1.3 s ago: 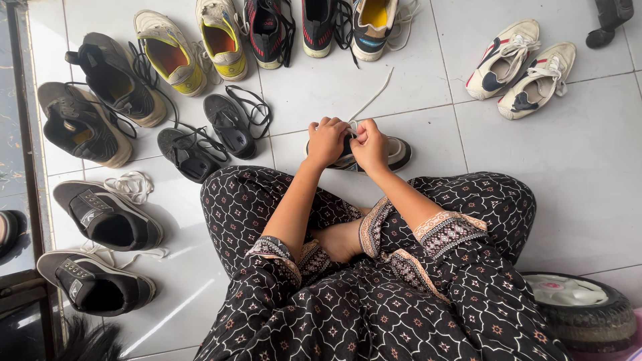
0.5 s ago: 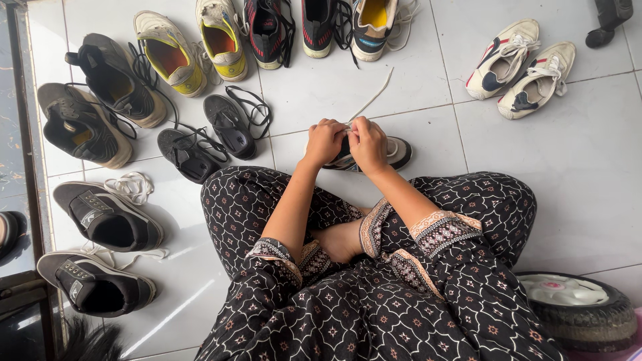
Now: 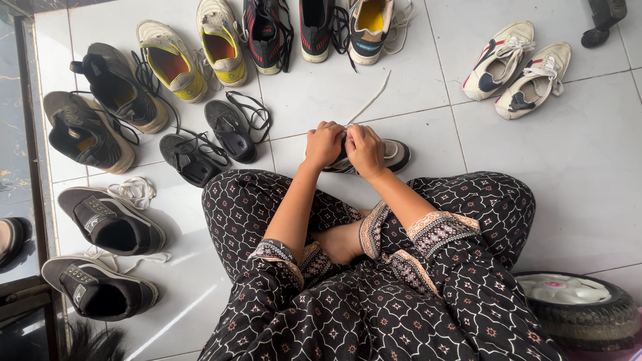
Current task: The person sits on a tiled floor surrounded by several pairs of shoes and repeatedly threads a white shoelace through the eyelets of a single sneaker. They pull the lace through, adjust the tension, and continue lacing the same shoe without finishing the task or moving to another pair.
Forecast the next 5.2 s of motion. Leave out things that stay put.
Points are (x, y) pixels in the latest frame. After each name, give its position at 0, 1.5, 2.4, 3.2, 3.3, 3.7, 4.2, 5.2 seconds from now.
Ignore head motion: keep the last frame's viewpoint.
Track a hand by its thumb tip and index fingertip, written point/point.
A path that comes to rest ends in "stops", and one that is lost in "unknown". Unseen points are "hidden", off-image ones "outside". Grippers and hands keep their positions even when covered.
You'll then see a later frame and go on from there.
beige sneaker with blue trim and yellow insole: (361, 157) (361, 159) (364, 168) (365, 169) (365, 170) (365, 159) (367, 162) (359, 172)
white shoelace: (353, 120) (365, 145) (365, 127) (368, 144) (369, 144) (367, 136) (373, 143) (372, 157)
left hand: (341, 134)/(344, 134) (345, 139)/(349, 133) (355, 137)/(350, 143) (355, 141)/(354, 140) (360, 145)/(357, 145) (351, 127)/(348, 128) (350, 126)/(341, 129) (339, 162)/(343, 151)
right hand: (350, 136)/(352, 136) (359, 127)/(361, 126) (407, 19)/(400, 24) (361, 121)/(366, 108) (366, 118)/(373, 106) (364, 126)/(363, 115) (467, 37)/(466, 35) (370, 145)/(367, 140)

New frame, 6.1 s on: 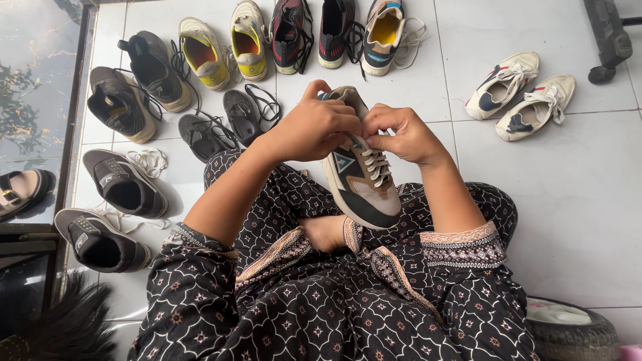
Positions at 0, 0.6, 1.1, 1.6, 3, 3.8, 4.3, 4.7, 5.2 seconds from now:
beige sneaker with blue trim and yellow insole: (359, 165) (354, 141) (339, 125) (348, 139) stops
white shoelace: (375, 162) (347, 105) (351, 119) (355, 133) (364, 142) (363, 136) (362, 142) stops
left hand: (342, 143)/(353, 137) (347, 124)/(346, 114) (350, 138)/(343, 140) (336, 131)/(327, 138) (360, 133)/(365, 128) (350, 135)/(347, 133) (341, 133)/(330, 120) (351, 146)/(339, 149) (352, 145)/(340, 148)
right hand: (367, 147)/(365, 141) (353, 118)/(356, 116) (448, 78)/(454, 76) (370, 146)/(377, 136) (378, 134)/(373, 126) (403, 145)/(409, 143) (375, 155)/(378, 146) (364, 154)/(368, 149) (364, 153)/(369, 151)

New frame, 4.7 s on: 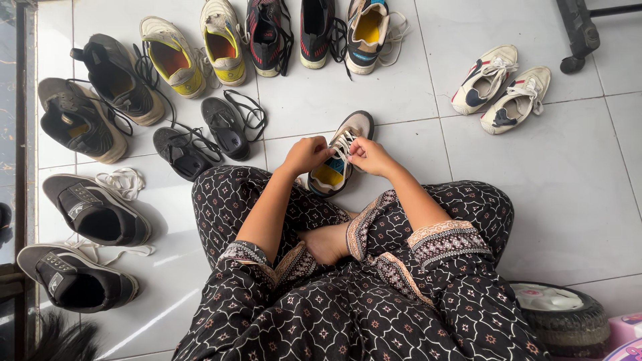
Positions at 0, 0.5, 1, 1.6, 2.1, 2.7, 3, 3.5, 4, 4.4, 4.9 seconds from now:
beige sneaker with blue trim and yellow insole: (339, 155) (339, 155) (339, 155) (339, 155) (339, 155) (339, 155) (339, 155) (339, 155) (339, 155) (339, 155) (398, 78)
white shoelace: (344, 145) (345, 145) (345, 145) (345, 147) (348, 146) (346, 141) (342, 143) (345, 142) (345, 147) (344, 148) (451, 32)
left hand: (335, 152)/(323, 154) (337, 150)/(325, 154) (336, 151)/(324, 154) (328, 139)/(322, 148) (344, 143)/(350, 145) (345, 140)/(345, 149) (339, 143)/(340, 142) (340, 150)/(339, 147) (327, 148)/(317, 147) (319, 152)/(308, 149) (363, 101)/(359, 103)
right hand: (349, 158)/(353, 153) (349, 156)/(353, 154) (349, 160)/(352, 156) (360, 156)/(361, 160) (354, 139)/(349, 136) (349, 142)/(350, 141) (348, 147)/(349, 146) (349, 144)/(343, 139) (358, 149)/(361, 150) (357, 162)/(364, 170) (392, 102)/(397, 104)

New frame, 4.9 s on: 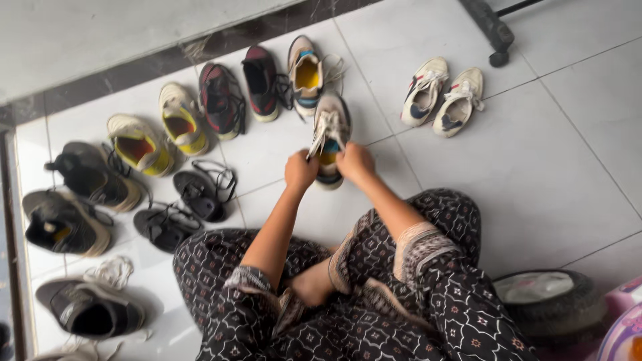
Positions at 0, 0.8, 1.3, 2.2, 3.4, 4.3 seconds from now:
beige sneaker with blue trim and yellow insole: (329, 138) (376, 73) (387, 93) stops
beige sneaker with blue trim and yellow insole: (306, 75) (306, 75) (300, 67) (290, 216) (286, 225) (287, 224)
white shoelace: (334, 74) (334, 74) (328, 78) (318, 212) (366, 179) (363, 188)
left hand: (314, 159)/(312, 161) (355, 105)/(354, 93) (315, 114)/(310, 90) (293, 229)/(278, 218) (294, 217)/(297, 217) (304, 216)/(298, 216)
right hand: (341, 153)/(347, 154) (365, 103)/(366, 94) (324, 127)/(322, 110) (323, 186)/(320, 181) (392, 125)/(392, 117) (317, 206)/(314, 204)

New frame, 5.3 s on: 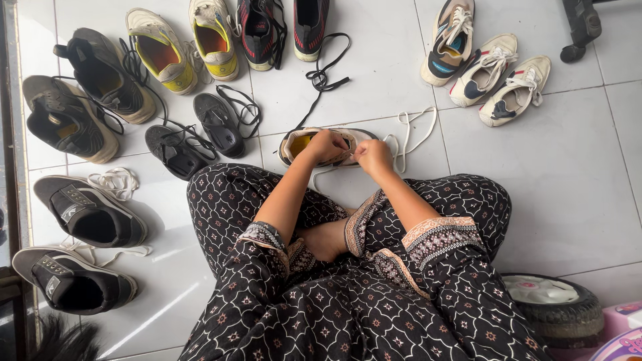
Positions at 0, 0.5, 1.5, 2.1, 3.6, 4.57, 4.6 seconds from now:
white shoelace: (408, 135) (407, 138) (407, 138) (407, 141) (384, 147) stops
left hand: (342, 153)/(345, 149) (342, 150)/(344, 150) (341, 156)/(344, 157) (335, 144)/(335, 133) (318, 130)/(320, 129) (326, 125)/(325, 124) (326, 124)/(326, 124)
right hand: (352, 158)/(357, 158) (351, 151)/(351, 148) (353, 159)/(353, 150) (339, 141)/(338, 140) (335, 128)/(337, 126) stops

